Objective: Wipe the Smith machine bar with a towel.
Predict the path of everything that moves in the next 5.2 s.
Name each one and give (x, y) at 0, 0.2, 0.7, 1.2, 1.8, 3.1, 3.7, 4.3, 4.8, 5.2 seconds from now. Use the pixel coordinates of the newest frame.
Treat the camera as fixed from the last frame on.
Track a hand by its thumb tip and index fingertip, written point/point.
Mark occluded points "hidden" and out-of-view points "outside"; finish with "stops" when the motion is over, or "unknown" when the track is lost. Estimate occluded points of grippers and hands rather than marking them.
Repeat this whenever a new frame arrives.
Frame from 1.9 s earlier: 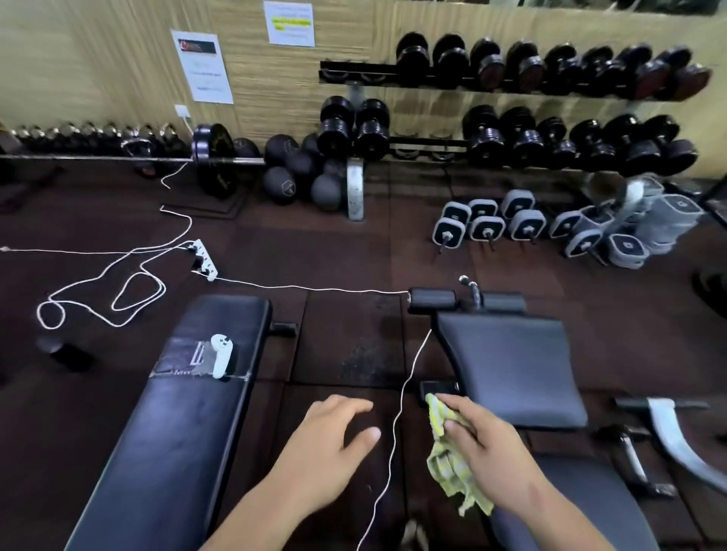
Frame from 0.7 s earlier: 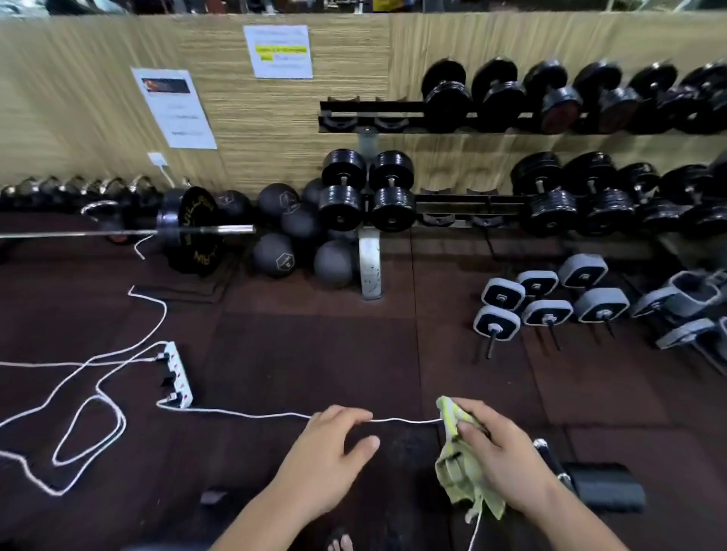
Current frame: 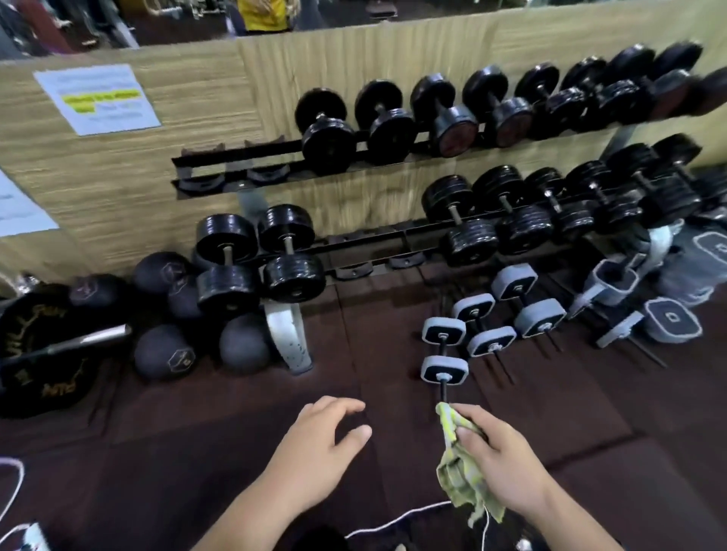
yellow and grey striped towel: (460, 466) (497, 402) (520, 309) (571, 276) (650, 291) outside outside outside outside outside
left hand: (370, 419)/(372, 397) (416, 334)/(418, 323) (463, 243)/(470, 243) (546, 217)/(554, 217) (650, 240)/(660, 247) outside outside outside outside outside
right hand: (465, 431)/(446, 411) (504, 372)/(489, 354) (534, 299)/(532, 279) (592, 268)/(600, 255) (679, 288)/(698, 284) outside outside outside outside outside

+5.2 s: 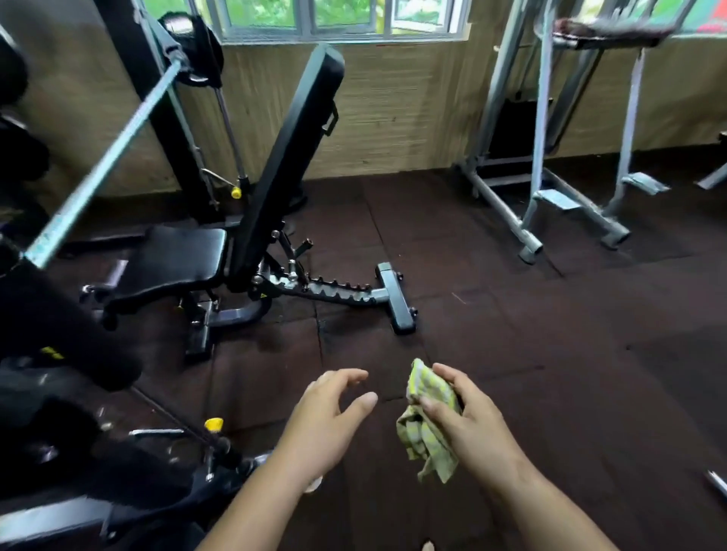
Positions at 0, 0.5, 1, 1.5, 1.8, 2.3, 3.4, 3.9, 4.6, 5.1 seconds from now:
yellow and grey striped towel: (426, 420) (416, 276) (336, 196) (215, 153) (139, 126) (81, 190) (54, 237) (28, 268) (53, 223) (47, 235)
left hand: (374, 388)/(372, 368) (380, 265)/(375, 257) (306, 182)/(301, 180) (182, 144)/(163, 142) (112, 162)/(88, 156) (48, 238)/(7, 236) (53, 262)/outside (44, 232)/outside (48, 229)/outside (48, 233)/outside
right hand: (426, 394)/(431, 359) (416, 253)/(420, 241) (330, 179)/(336, 171) (213, 144)/(202, 132) (140, 124)/(118, 100) (88, 204)/(53, 200) (86, 236)/(31, 224) (53, 262)/(2, 265) (55, 220)/(39, 231) (51, 228)/(34, 242)

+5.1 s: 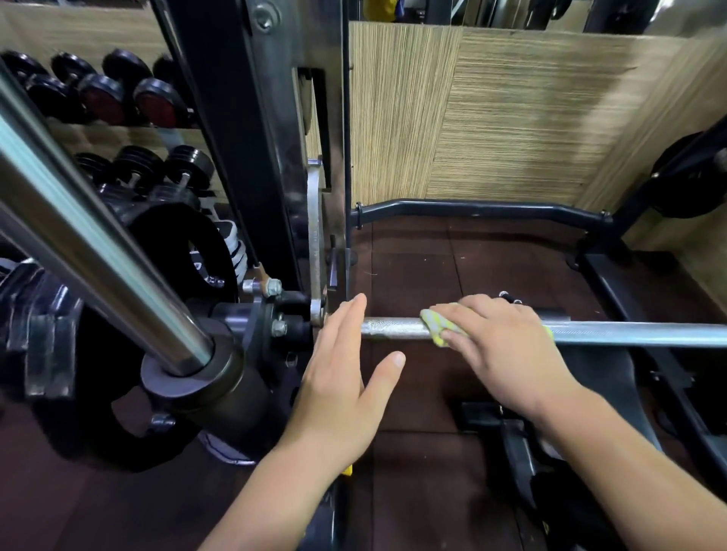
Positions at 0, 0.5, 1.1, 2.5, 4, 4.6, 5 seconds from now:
yellow and grey striped towel: (443, 326) (434, 325) (400, 327) (703, 326) outside outside outside
left hand: (396, 353)/(365, 290) (398, 354)/(365, 291) (411, 339)/(390, 291) (687, 344)/(679, 312) outside outside outside
right hand: (447, 331)/(436, 315) (445, 328)/(431, 314) (420, 336)/(410, 310) outside/(713, 311) outside outside outside

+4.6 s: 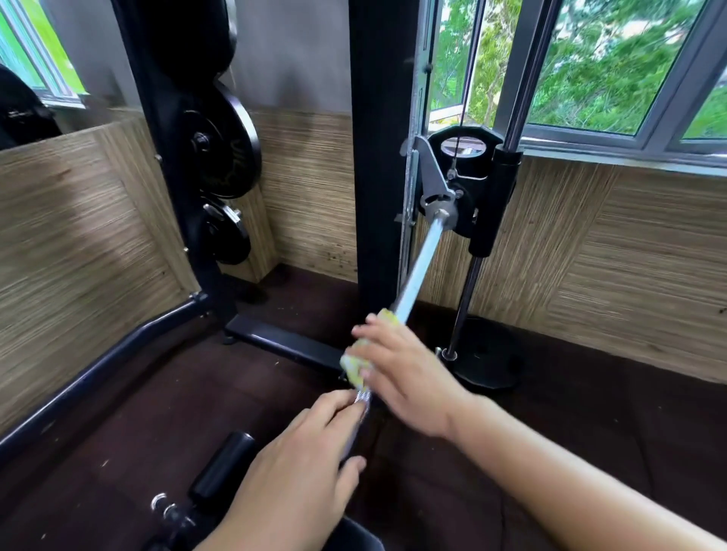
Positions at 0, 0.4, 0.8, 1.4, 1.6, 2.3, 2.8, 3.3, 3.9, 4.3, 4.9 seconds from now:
yellow and grey striped towel: (362, 354) (403, 263) (357, 369) (402, 284) (406, 268) (405, 269) (320, 446) outside outside hidden hidden
left hand: (375, 452)/(373, 380) (369, 471)/(377, 413) (361, 431)/(360, 422) (355, 455)/(363, 425) (347, 477)/(354, 440) (340, 534)/(339, 470) outside outside unknown
right hand: (364, 368)/(350, 352) (407, 258)/(407, 260) (361, 368)/(361, 376) (406, 278)/(404, 264) (411, 261)/(412, 248) (401, 268)/(397, 266) (322, 459)/(302, 448) outside unknown

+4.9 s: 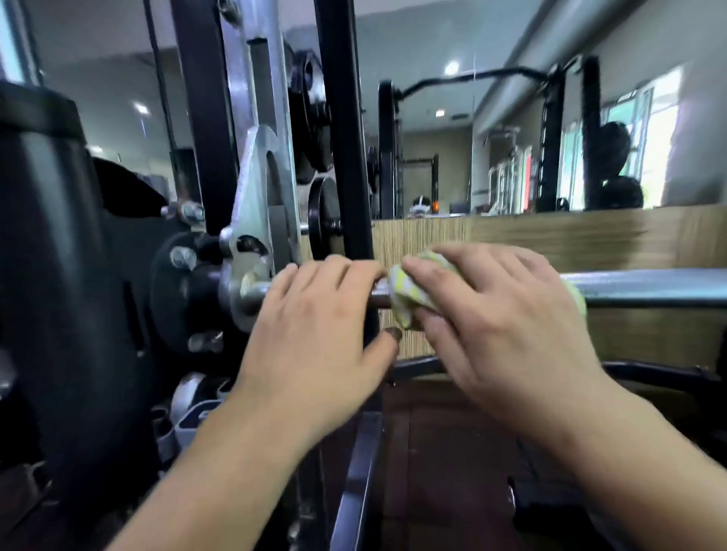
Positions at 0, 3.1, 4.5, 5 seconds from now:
yellow and grey striped towel: (418, 289) outside (450, 298) (443, 303)
left hand: (396, 330)/(382, 277) (503, 307)/(542, 263) (419, 330)/(413, 284) (432, 313)/(417, 282)
right hand: (437, 312)/(427, 265) outside (469, 314)/(467, 251) (460, 319)/(449, 270)

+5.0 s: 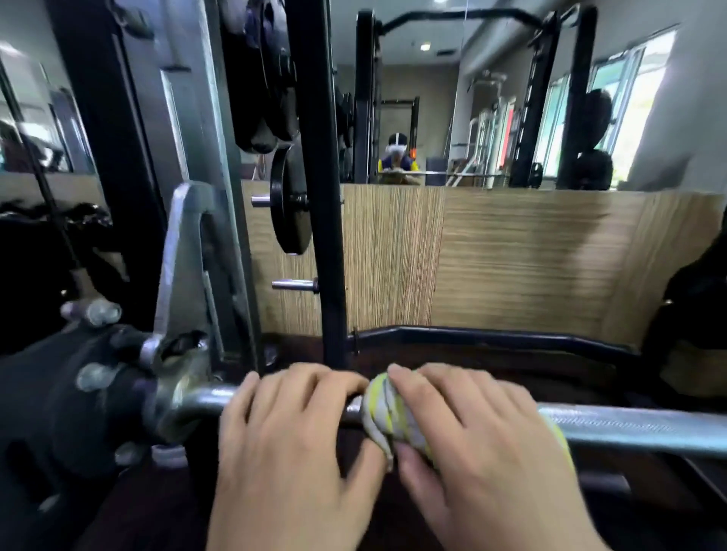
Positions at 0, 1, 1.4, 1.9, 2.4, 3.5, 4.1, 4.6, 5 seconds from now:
yellow and grey striped towel: (395, 416) hidden hidden hidden outside outside outside outside outside

